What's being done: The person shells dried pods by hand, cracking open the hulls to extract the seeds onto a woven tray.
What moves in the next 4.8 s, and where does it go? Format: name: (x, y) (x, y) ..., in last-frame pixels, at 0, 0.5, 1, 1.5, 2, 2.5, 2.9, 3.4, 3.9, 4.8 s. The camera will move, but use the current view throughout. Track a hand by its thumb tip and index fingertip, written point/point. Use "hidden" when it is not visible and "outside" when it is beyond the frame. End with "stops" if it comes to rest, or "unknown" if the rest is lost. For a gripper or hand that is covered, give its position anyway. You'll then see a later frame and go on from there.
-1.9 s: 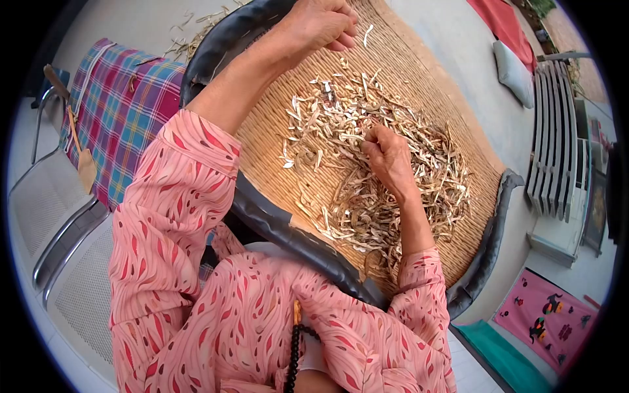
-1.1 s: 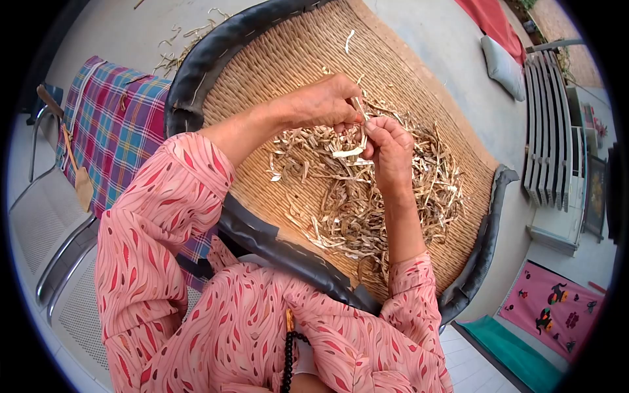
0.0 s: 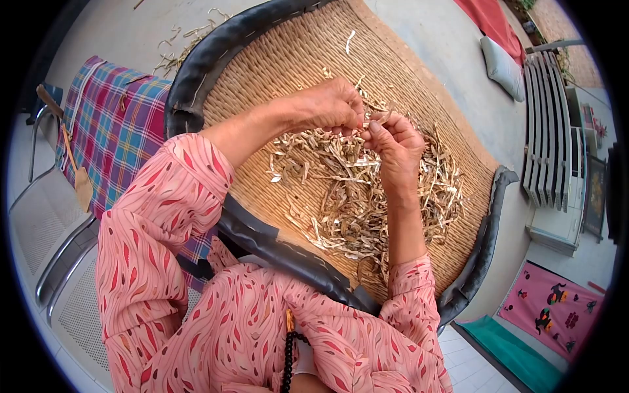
dried bean pod: (365, 128) (368, 124) (376, 129) (365, 121) (362, 116) (361, 114) (363, 115) (378, 127) (381, 141) hidden
left hand: (363, 124)/(356, 128) (365, 121)/(361, 123) (357, 120)/(353, 121) (360, 121)/(362, 118) (360, 119)/(359, 110) (355, 113)/(357, 108) (360, 112)/(363, 106) (380, 131)/(378, 127) (381, 146)/(379, 144) outside
right hand: (375, 120)/(375, 119) (379, 119)/(371, 123) (368, 127)/(367, 122) (385, 117)/(380, 116) (363, 122)/(356, 122) (369, 118)/(366, 115) (367, 111)/(364, 113) (362, 123)/(360, 103) (348, 128)/(347, 118) (341, 156)/(342, 153)

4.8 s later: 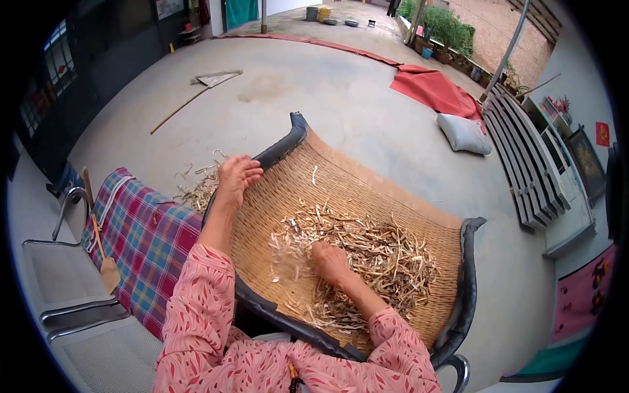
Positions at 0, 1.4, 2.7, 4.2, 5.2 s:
left hand: (247, 156)/(252, 158) (300, 210)/(301, 211) (309, 215)/(308, 217) (307, 218)/(301, 219) (291, 194)/(293, 197)
right hand: (319, 255)/(319, 253) (314, 234)/(313, 237) (322, 219)/(313, 226) (307, 220)/(307, 223) (298, 245)/(298, 243)

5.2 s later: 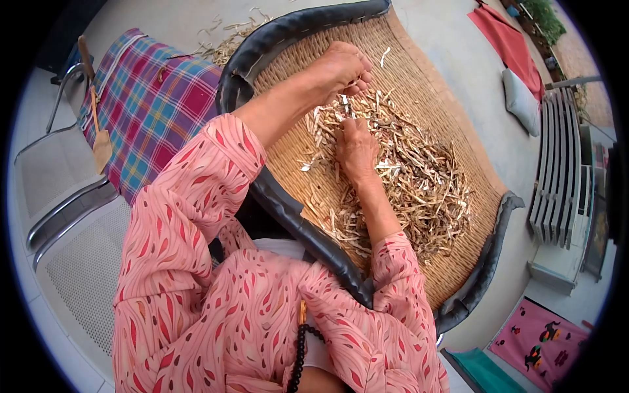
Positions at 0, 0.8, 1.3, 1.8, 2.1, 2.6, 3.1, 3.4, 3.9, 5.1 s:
dried bean pod: (347, 106) (376, 105) (377, 108) (374, 107) (377, 104) (377, 104) (377, 105) (379, 103) (367, 102) hidden
left hand: (365, 66)/(367, 71) (378, 105)/(370, 107) (376, 103)/(360, 99) (372, 104)/(357, 100) (373, 105)/(361, 102) (371, 96)/(364, 99) (377, 98)/(367, 104) (375, 98)/(366, 104) (369, 88)/(370, 95) (372, 84)/(372, 87)
right hand: (344, 134)/(346, 131) (371, 109)/(368, 114) (369, 113)/(370, 121) (370, 114)/(370, 114) (374, 115)/(373, 117) (371, 113)/(371, 115) (378, 112)/(376, 115) (379, 115)/(377, 117) (376, 102)/(373, 99) (331, 165)/(330, 161)

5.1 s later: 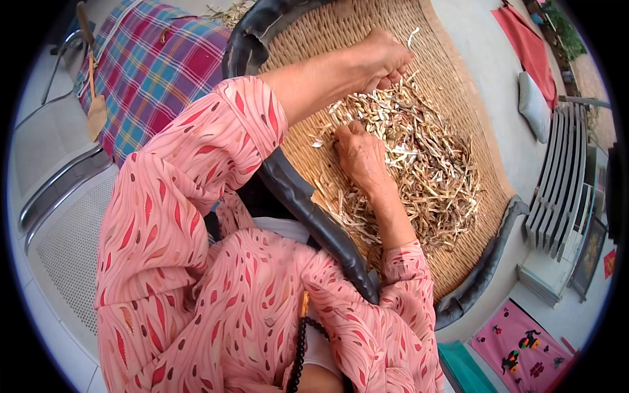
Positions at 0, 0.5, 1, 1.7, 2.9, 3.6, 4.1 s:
dried bean pod: hidden (417, 101) (436, 95) (430, 105) (422, 108) (417, 107) (410, 114)
left hand: (404, 63)/(403, 67) (417, 95)/(413, 98) (442, 109)/(432, 110) (428, 114)/(420, 112) (418, 106)/(405, 104) (429, 111)/(418, 110) (420, 111)/(412, 110)
right hand: (346, 144)/(345, 140) (421, 112)/(426, 112) (435, 108)/(429, 109) (436, 110)/(433, 114) (426, 115)/(426, 112) (424, 112)/(419, 109) (421, 111)/(418, 109)

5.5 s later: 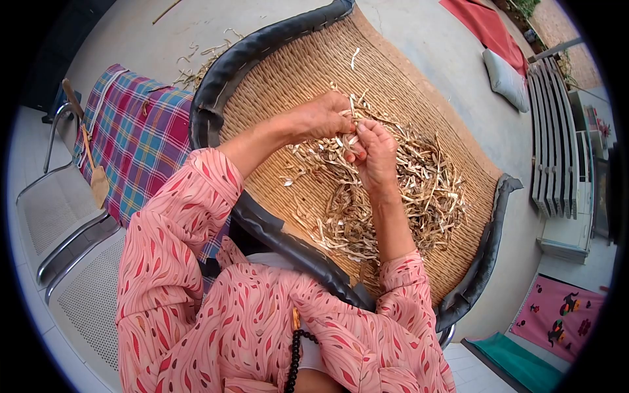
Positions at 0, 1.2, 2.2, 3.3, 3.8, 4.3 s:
left hand: (354, 127)/(346, 129) (356, 130)/(354, 126) (351, 138)/(348, 130) (357, 126)/(354, 124) (357, 133)/(349, 129) (228, 0)/(242, 19)
right hand: (364, 123)/(358, 125) (365, 123)/(361, 125) (358, 128)/(357, 130) (358, 125)/(358, 124) (363, 126)/(359, 118) (340, 128)/(338, 129)

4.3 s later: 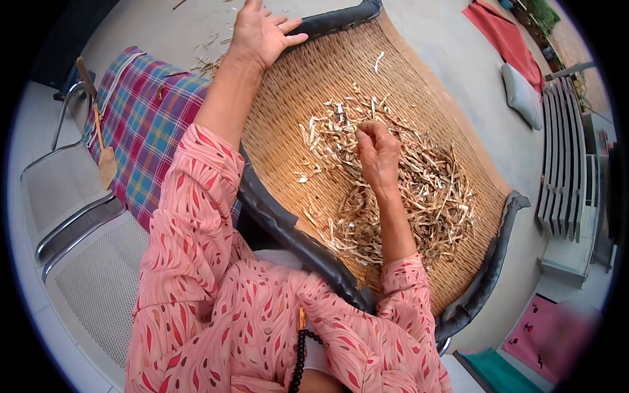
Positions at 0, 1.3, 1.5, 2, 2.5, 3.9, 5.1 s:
pile of dried pods: (391, 185) (380, 186) (373, 189) stops
left hand: outside/(270, 11) (385, 106)/(383, 110) (385, 103)/(384, 105) (378, 96)/(377, 100) (387, 123)/(381, 129) (382, 134)/(377, 137) (382, 132)/(379, 137)
right hand: (361, 131)/(359, 131) (360, 220)/(361, 198) (413, 163)/(411, 163) (387, 145)/(385, 152) (400, 139)/(397, 144) (393, 136)/(389, 138) (399, 130)/(396, 131)

